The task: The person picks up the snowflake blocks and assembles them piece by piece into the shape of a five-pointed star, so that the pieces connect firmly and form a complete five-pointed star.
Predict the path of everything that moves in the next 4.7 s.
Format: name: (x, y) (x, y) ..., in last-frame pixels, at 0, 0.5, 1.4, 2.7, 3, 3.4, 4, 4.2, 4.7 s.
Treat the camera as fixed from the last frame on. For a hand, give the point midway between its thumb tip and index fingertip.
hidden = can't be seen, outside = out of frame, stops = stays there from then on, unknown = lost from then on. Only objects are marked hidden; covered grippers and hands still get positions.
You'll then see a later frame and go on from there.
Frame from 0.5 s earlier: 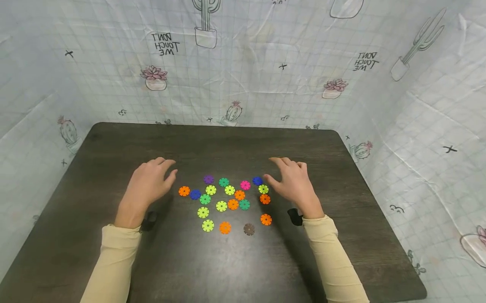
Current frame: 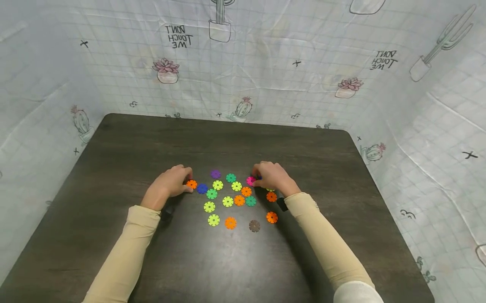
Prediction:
orange snowflake block: (191, 184) (197, 176) (225, 170) (209, 165) (212, 166) (216, 165) (218, 167) (218, 168) (215, 174)
pink snowflake block: (251, 181) (251, 182) (235, 167) (215, 157) (217, 156) (219, 156) (222, 157) (221, 158) (221, 163)
teal green snowflake block: (231, 178) (231, 178) (231, 178) (231, 178) (232, 165) (229, 162) (229, 164) (228, 165) (224, 172)
left hand: (201, 186) (210, 180) (236, 169) (219, 163) (222, 163) (224, 163) (226, 164) (226, 166) (223, 169)
right hand: (261, 181) (261, 184) (245, 167) (239, 179) (239, 166) (239, 162) (238, 164) (237, 165) (235, 169)

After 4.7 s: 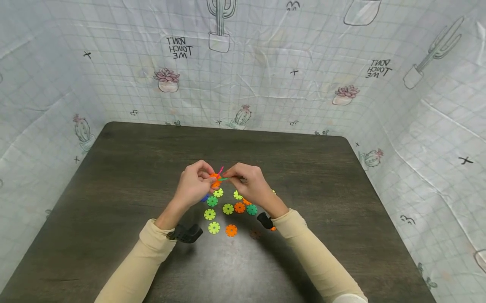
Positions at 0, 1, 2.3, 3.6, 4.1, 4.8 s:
orange snowflake block: (215, 181) (166, 170) stops
pink snowflake block: (221, 171) (170, 162) stops
teal green snowflake block: (224, 179) (173, 166) stops
purple snowflake block: (216, 182) (216, 182) (216, 160) (227, 171) (225, 176) (220, 163)
blue snowflake block: hidden (261, 187) (252, 170) (235, 170) (232, 175) (227, 158)
left hand: (222, 176) (172, 159) (230, 161) (238, 172) (235, 176) (230, 163)
right hand: (235, 176) (270, 187) (260, 171) (247, 167) (243, 172) (241, 186)

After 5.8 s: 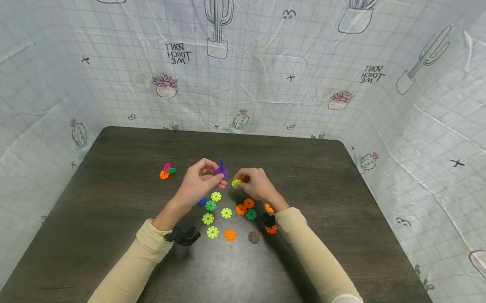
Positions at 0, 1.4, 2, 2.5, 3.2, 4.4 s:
purple snowflake block: (221, 173) (224, 180) (220, 187) (203, 172) (171, 177) (168, 178)
blue snowflake block: (222, 163) (223, 172) (222, 179) (207, 166) (174, 171) (171, 170)
lime yellow snowflake block: (236, 183) (231, 175) (227, 185) (212, 171) (179, 176) (175, 173)
left hand: (231, 173) (233, 180) (231, 187) (213, 174) (176, 171) (214, 192)
right hand: (242, 183) (242, 172) (238, 182) (249, 173) (276, 196) (274, 194)

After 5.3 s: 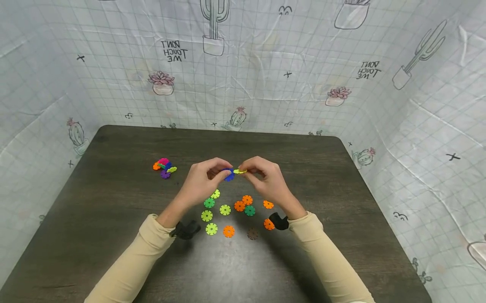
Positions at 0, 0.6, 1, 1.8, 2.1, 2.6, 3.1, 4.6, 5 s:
blue snowflake block: (229, 175) (230, 181) (229, 186) (228, 181) (225, 175) (222, 172) (223, 173) (222, 182) (209, 170)
lime yellow snowflake block: (239, 172) (238, 179) (236, 183) (236, 176) (232, 170) (230, 166) (227, 164) (226, 173) (214, 163)
orange snowflake block: (268, 204) (268, 204) (268, 204) (268, 204) (268, 204) (264, 204) (241, 171) (231, 180) (219, 169)
left hand: (240, 171) (241, 177) (239, 180) (238, 176) (235, 171) (233, 171) (231, 170) (230, 177) (218, 168)
right hand: (249, 173) (248, 179) (246, 181) (248, 173) (262, 184) (272, 204) (251, 172) (241, 179) (242, 174)

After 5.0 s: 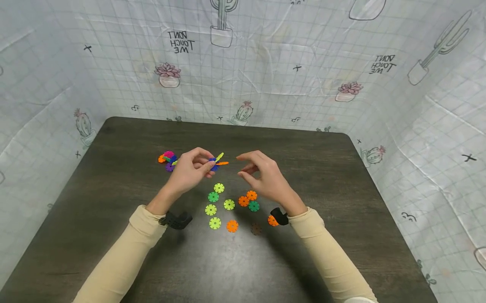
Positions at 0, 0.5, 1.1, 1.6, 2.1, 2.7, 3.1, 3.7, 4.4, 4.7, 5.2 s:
blue snowflake block: (214, 164) (177, 172) (171, 166) stops
lime yellow snowflake block: (219, 157) (179, 164) stops
orange snowflake block: (223, 163) (184, 170) (179, 170) stops
lime yellow snowflake block: (219, 188) (219, 188) (219, 188) (219, 188) (220, 189) (226, 169) (234, 169) (237, 172) (237, 174) (236, 179) (236, 182)
teal green snowflake block: (254, 206) (254, 206) (253, 206) (251, 203) (254, 203) (252, 176) (248, 166) (245, 170) (244, 171) (241, 178) (240, 181)
left hand: (223, 163) (186, 170) (178, 166) (212, 174) (229, 189) (236, 170) (244, 166) (247, 169) (246, 170) (245, 174) (245, 178)
right hand: (247, 169) (261, 191) (261, 199) (261, 200) (263, 203) (261, 179) (259, 168) (257, 171) (256, 171) (253, 176) (252, 178)

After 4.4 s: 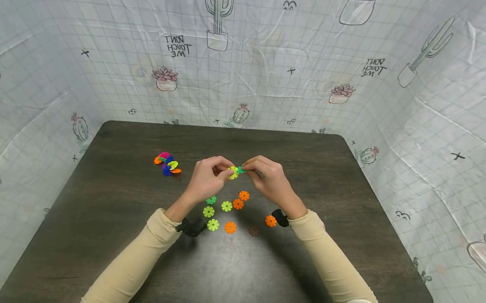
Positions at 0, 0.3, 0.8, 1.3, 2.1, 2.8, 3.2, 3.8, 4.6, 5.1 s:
lime yellow snowflake block: (233, 173) (232, 178) (232, 181) (222, 171) (221, 169) (225, 171) (227, 173) (227, 178) (225, 178) (205, 163)
teal green snowflake block: (240, 170) (237, 177) (237, 180) (229, 165) (223, 159) (230, 162) (232, 164) (232, 168) (230, 170) (210, 157)
orange snowflake block: (244, 195) (244, 195) (244, 195) (243, 195) (241, 186) (237, 170) (238, 171) (235, 176) (233, 178) (213, 162)
left hand: (243, 170) (242, 174) (241, 178) (231, 168) (230, 167) (236, 168) (237, 170) (236, 174) (235, 176) (216, 162)
right hand: (253, 171) (250, 176) (248, 178) (252, 194) (250, 183) (250, 170) (248, 172) (246, 175) (242, 178) (242, 173)

